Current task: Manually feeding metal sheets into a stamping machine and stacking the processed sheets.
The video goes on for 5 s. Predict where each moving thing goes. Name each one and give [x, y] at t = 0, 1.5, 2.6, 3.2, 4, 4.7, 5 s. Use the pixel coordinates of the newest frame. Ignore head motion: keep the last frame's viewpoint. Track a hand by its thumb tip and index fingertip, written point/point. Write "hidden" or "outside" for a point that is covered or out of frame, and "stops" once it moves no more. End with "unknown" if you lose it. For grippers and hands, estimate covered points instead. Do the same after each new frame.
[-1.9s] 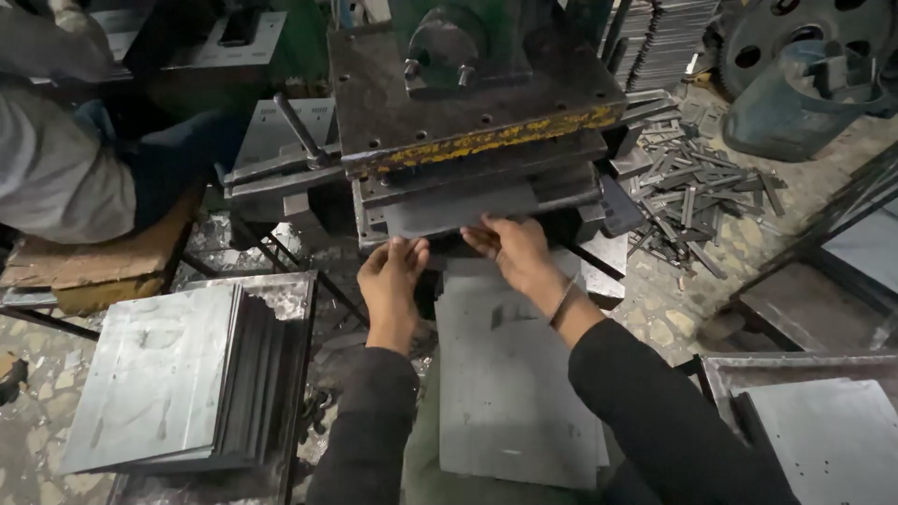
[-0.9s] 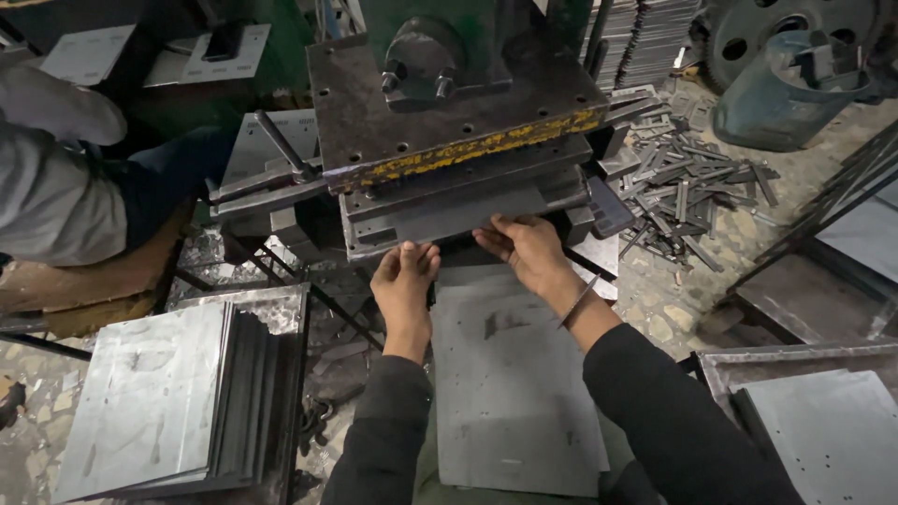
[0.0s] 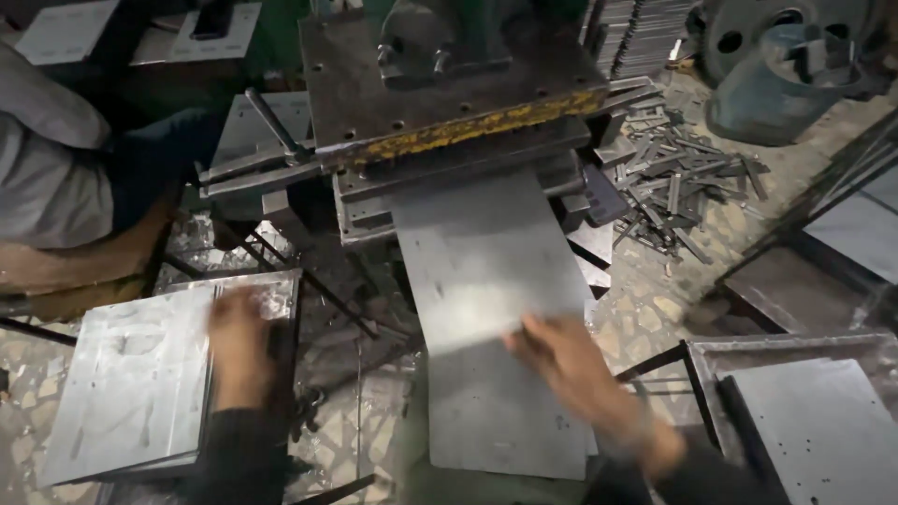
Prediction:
grey metal sheet: [484, 255] [501, 369] [501, 369] [501, 369] [501, 369] [501, 369] hidden
grey metal sheet: [133, 382] [439, 270] [459, 198] [459, 197] [462, 202] [500, 321] [499, 374]
left hand: [252, 307]/[246, 292] [362, 319]/[378, 306] [397, 229]/[405, 229] [400, 228]/[408, 236] [402, 230]/[405, 244] [199, 416]/[137, 420] [203, 430]/[172, 411]
right hand: [510, 342]/[524, 363] [486, 350]/[469, 361] [488, 200]/[492, 204] [490, 197]/[501, 208] [491, 197]/[492, 206] [536, 409]/[525, 420] [531, 448]/[519, 469]

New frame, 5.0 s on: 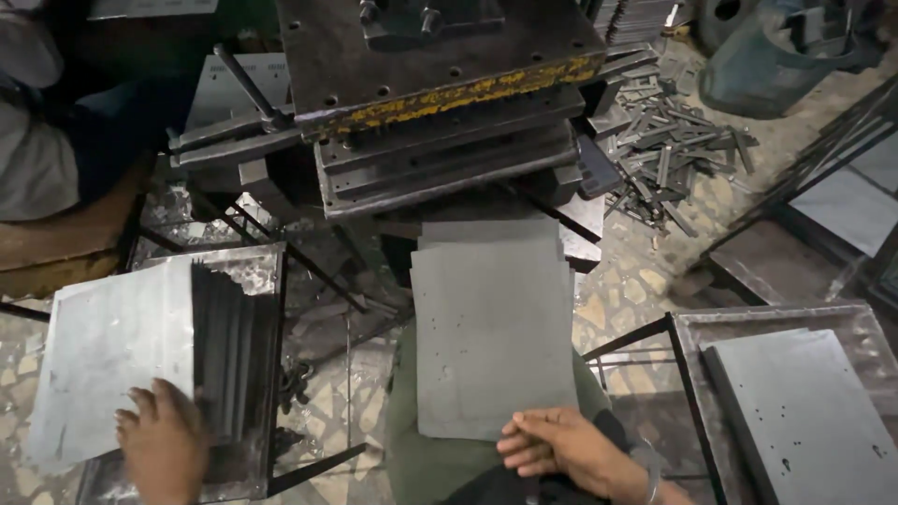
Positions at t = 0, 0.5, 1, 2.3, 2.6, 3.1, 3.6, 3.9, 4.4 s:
grey metal sheet: [119, 359] [329, 302] [444, 194] [449, 166] [450, 165] [439, 171] [455, 167] stops
left hand: [186, 405]/[151, 386] [228, 391]/[255, 365] [364, 242]/[372, 242] [380, 198]/[384, 199] [383, 198]/[382, 203] [368, 204]/[374, 204] [386, 200]/[398, 207] [387, 200]/[397, 213] [391, 191]/[404, 212]
right hand: [521, 417]/[508, 437] [466, 397]/[449, 382] [456, 233]/[451, 245] [464, 170]/[472, 179] [465, 170]/[473, 181] [451, 178]/[458, 189] [466, 173]/[478, 183] [467, 173]/[480, 182] [472, 166]/[478, 176]

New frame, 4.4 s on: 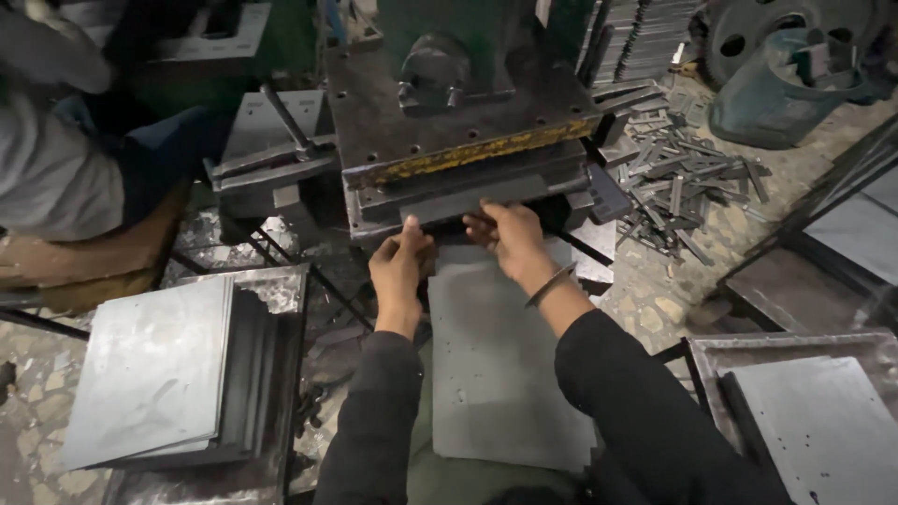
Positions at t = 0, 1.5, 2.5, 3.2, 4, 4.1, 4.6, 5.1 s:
grey metal sheet: [473, 199] [508, 373] [508, 373] [508, 373] [508, 373] [508, 373] [508, 373] hidden
grey metal sheet: [149, 370] [295, 334] [450, 198] [468, 200] [473, 201] [475, 200] [493, 288] [498, 369]
left hand: [407, 220]/[418, 240] [208, 466]/[204, 388] [382, 231]/[395, 233] [400, 228]/[410, 229] [405, 224]/[415, 230] [405, 225]/[421, 237] [164, 324]/[181, 312] [233, 399]/[174, 398]
right hand: [484, 197]/[490, 205] [511, 431]/[494, 433] [471, 199]/[482, 206] [489, 196]/[497, 205] [494, 196]/[499, 204] [495, 198]/[498, 203] [543, 370]/[529, 377] [555, 410]/[533, 426]

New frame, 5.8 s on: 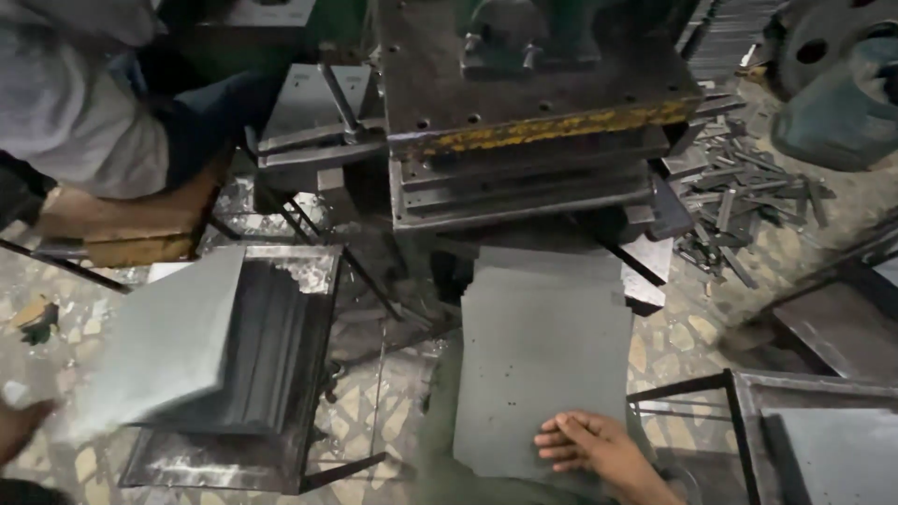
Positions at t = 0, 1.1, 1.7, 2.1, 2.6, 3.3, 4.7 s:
grey metal sheet: [161, 341] [166, 347] [197, 364] [204, 352] [363, 315] [452, 257] [514, 191]
left hand: [68, 388]/[22, 390] [72, 447]/outside [309, 337]/[255, 335] [297, 352]/[270, 315] [340, 405]/[312, 381] [409, 320]/[407, 313] [448, 208]/[457, 220]
right hand: [563, 419]/[545, 433] [542, 429]/[527, 442] [544, 430]/[530, 444] [542, 430]/[526, 443] [502, 433]/[481, 433] [516, 392]/[498, 382] [529, 195]/[533, 204]

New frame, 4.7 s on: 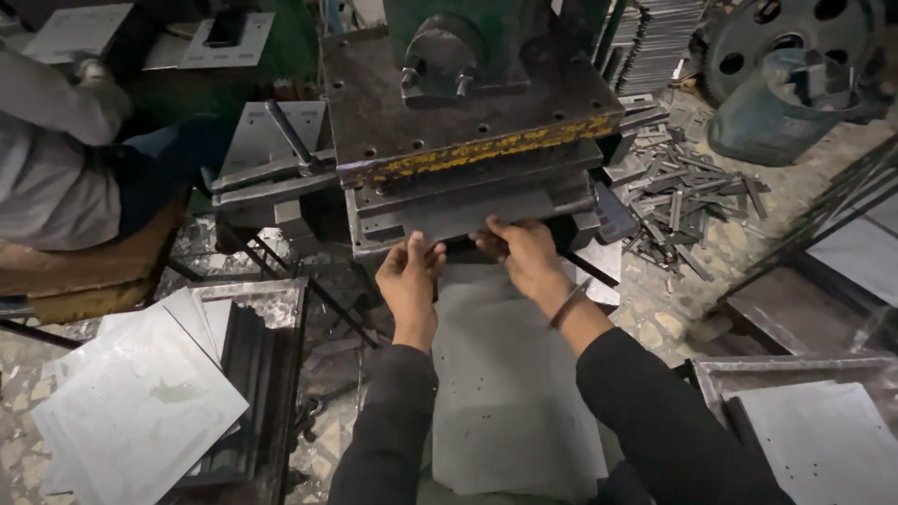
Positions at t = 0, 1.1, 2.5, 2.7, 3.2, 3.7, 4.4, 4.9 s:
grey metal sheet: [477, 213] [489, 223] [481, 380] stops
grey metal sheet: [140, 407] [140, 407] [146, 400] [24, 474] [140, 475] [137, 458] [140, 447] [136, 443]
left hand: [414, 235]/[424, 245] [430, 250]/[435, 259] [47, 462]/[40, 469] outside outside outside outside outside
right hand: [492, 216]/[497, 223] [501, 226]/[500, 233] [547, 440]/[534, 462] [544, 443]/[534, 463] [549, 441]/[537, 463] [547, 447]/[536, 467] stops

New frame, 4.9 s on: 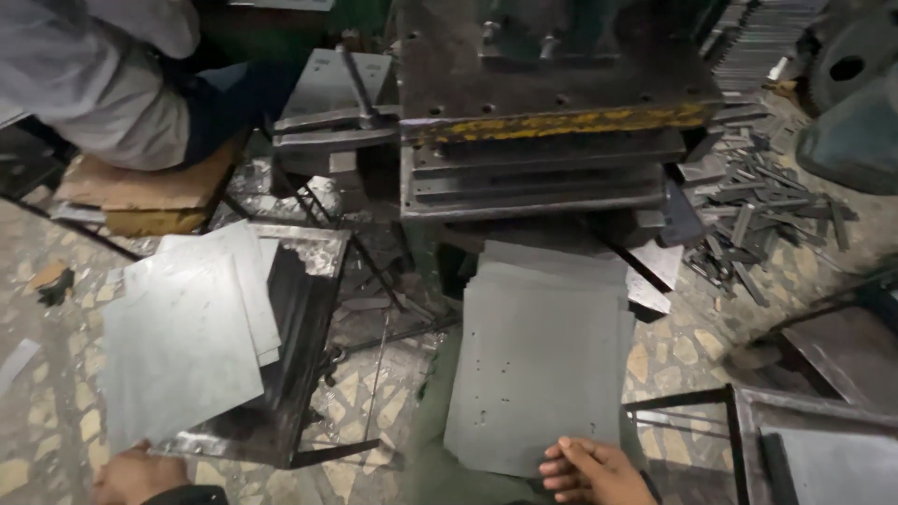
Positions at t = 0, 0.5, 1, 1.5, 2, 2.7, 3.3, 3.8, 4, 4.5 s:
grey metal sheet: [182, 351] [187, 342] [198, 329] [192, 330] [204, 337] [202, 339] [202, 342] [197, 343] [196, 345] [211, 334]
left hand: [181, 467]/[139, 445] [132, 450]/[121, 448] [142, 415]/[129, 411] [177, 395]/[151, 409] [236, 359]/[152, 381] [241, 360]/[152, 384] [243, 361]/[157, 385] [241, 363]/[154, 386] [239, 366]/[149, 388] [240, 367]/[157, 378]
right hand: [569, 440]/[552, 457] [583, 418]/[565, 432] [588, 379]/[573, 395] [578, 381]/[562, 395] [351, 357]/[348, 359] [326, 344]/[318, 343] [328, 346]/[318, 342] [328, 346]/[317, 344] [333, 344]/[321, 342] [236, 391]/[221, 391]

